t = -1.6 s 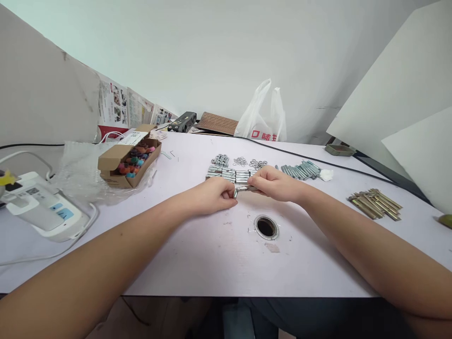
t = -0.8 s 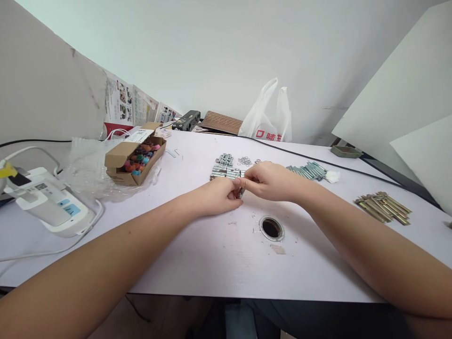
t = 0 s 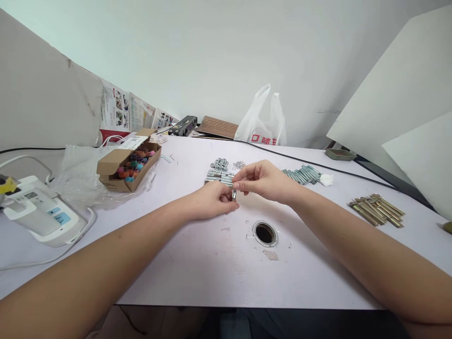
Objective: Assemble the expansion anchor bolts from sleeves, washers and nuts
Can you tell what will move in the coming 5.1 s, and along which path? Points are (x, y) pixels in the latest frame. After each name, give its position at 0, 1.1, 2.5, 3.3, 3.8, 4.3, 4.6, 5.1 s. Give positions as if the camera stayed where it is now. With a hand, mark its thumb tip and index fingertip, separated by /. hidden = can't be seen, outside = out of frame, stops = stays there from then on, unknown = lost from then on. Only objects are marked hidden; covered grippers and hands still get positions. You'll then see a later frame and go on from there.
small silver washer: hidden (241, 169) (235, 181) (232, 197) hidden hidden hidden hidden
silver hex nut: hidden hidden hidden (221, 166) (235, 195) stops
right hand: (236, 187)/(233, 187) (242, 173)/(245, 174) (235, 183)/(246, 189) (226, 167)/(234, 168) (244, 198)/(230, 199) (237, 209)/(232, 194) (238, 208)/(235, 196) (249, 190)/(268, 211)

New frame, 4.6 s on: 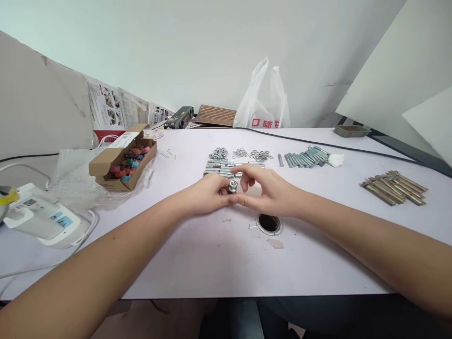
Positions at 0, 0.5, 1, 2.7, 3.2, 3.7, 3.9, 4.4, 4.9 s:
silver anchor bolt: (232, 187) (234, 189) (233, 192) (232, 191) (238, 189) (234, 194) (234, 194) (305, 169) (377, 180)
left hand: (240, 200)/(225, 200) (241, 202)/(229, 204) (241, 202)/(231, 205) (243, 203)/(234, 207) (243, 202)/(233, 207) (242, 206)/(235, 207) (239, 207)/(236, 207) (245, 207)/(242, 201) (246, 204)/(241, 202)
right hand: (237, 199)/(233, 186) (246, 180)/(269, 200) (257, 163)/(255, 188) unknown

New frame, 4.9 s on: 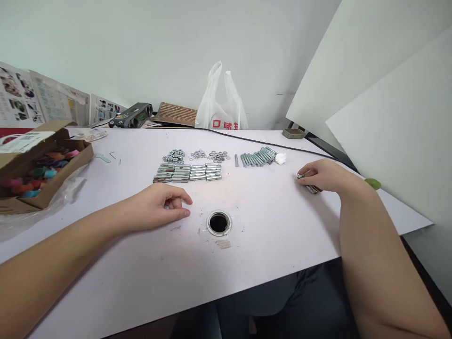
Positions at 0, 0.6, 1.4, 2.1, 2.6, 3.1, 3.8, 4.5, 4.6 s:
silver anchor bolt: (302, 177) (300, 179) (290, 187) stops
silver anchor bolt: (237, 161) (237, 161) (236, 159) (183, 190) (183, 192) (181, 195) (183, 195) (182, 191) (184, 190)
silver expansion sleeve: hidden hidden (204, 180) (208, 180) (210, 181) (181, 193) (173, 194) (178, 193) (180, 192)
left hand: (191, 211)/(190, 209) (190, 212)/(189, 210) (182, 211)/(186, 213) (182, 181)/(178, 197) (189, 199)/(184, 206) (190, 201)/(182, 209) (189, 204)/(180, 210) (187, 201)/(186, 205) (187, 202)/(186, 204)
right hand: (300, 183)/(301, 177) (299, 171)/(302, 173) (230, 160)/(239, 163) (184, 192)/(186, 197) (217, 183)/(219, 181) (191, 192)/(193, 189) (179, 193)/(172, 197) (222, 160)/(222, 160) (219, 162)/(220, 162)

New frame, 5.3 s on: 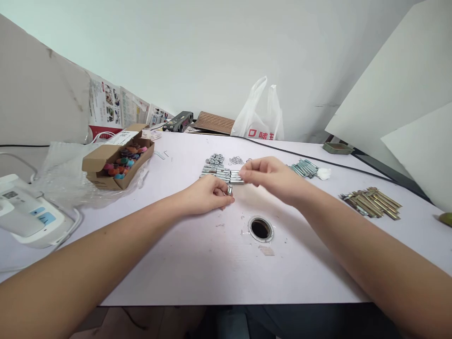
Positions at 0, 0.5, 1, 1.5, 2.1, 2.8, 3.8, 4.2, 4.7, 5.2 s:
flat silver washer: (239, 173) (229, 187) (228, 189) (228, 187) (227, 189) (226, 189) hidden hidden hidden hidden
small silver washer: hidden hidden hidden hidden (237, 161) (240, 154) (223, 185) (223, 187) (222, 187) hidden
silver hex nut: hidden hidden hidden hidden hidden hidden hidden hidden (219, 160) (221, 185)
left hand: (235, 201)/(229, 205) (234, 200)/(228, 205) (232, 200)/(224, 204) (233, 196)/(223, 201) (232, 199)/(224, 202) (231, 200)/(224, 203) (229, 196)/(220, 199) (229, 197)/(221, 201) (228, 198)/(220, 200) (227, 196)/(224, 199)
right hand: (242, 172)/(245, 179) (231, 185)/(236, 195) (241, 156)/(244, 157) (239, 167)/(239, 167) (239, 164)/(239, 165) (238, 156)/(242, 159) (222, 169)/(227, 175) (220, 166)/(225, 168) (224, 163)/(232, 166) (232, 188)/(219, 192)

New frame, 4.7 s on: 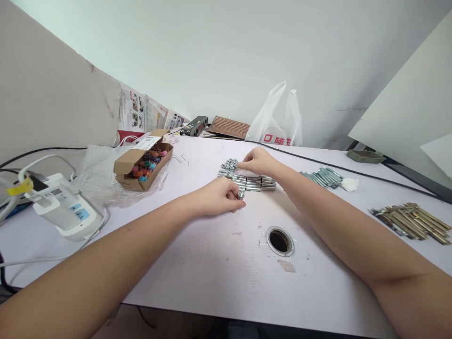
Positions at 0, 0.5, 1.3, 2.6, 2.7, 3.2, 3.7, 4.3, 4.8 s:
silver hex nut: (237, 165) (242, 193) (243, 195) (246, 196) (245, 196) (246, 194) (248, 196) (253, 186) (249, 188)
left hand: (247, 205)/(238, 207) (246, 204)/(242, 206) (248, 206)/(237, 207) (249, 209)/(241, 210) (248, 208)/(242, 209) (245, 210)/(239, 211) (246, 209)/(236, 209) (238, 176)/(224, 191) (230, 177)/(217, 187)
right hand: (242, 168)/(250, 172) (253, 196)/(240, 200) (249, 204)/(243, 188) (249, 198)/(250, 198) (249, 199)/(243, 190) (242, 203)/(245, 193) (245, 201)/(252, 201) (255, 192)/(249, 182) (253, 192)/(246, 189)

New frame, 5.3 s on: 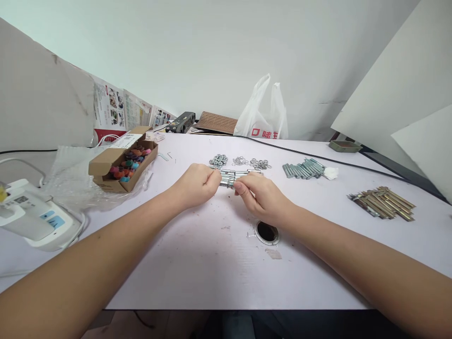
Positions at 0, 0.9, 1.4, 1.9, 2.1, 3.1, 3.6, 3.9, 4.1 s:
silver anchor bolt: (227, 183) (225, 181) (224, 181) (229, 180) (234, 183) (234, 185) (297, 168) (342, 194) (349, 193)
left hand: (217, 175)/(204, 186) (215, 172)/(206, 186) (214, 169)/(205, 185) (223, 171)/(214, 191) (225, 174)/(215, 194) (235, 175)/(230, 202) (243, 183)/(241, 196) (242, 187)/(240, 197) (239, 182)/(235, 200)
right hand: (236, 187)/(234, 194) (248, 180)/(232, 187) (253, 180)/(233, 177) (236, 186)/(234, 176) (244, 172)/(243, 198) (235, 181)/(237, 188) (295, 165)/(314, 167) (342, 198)/(360, 200) (355, 200)/(362, 199)

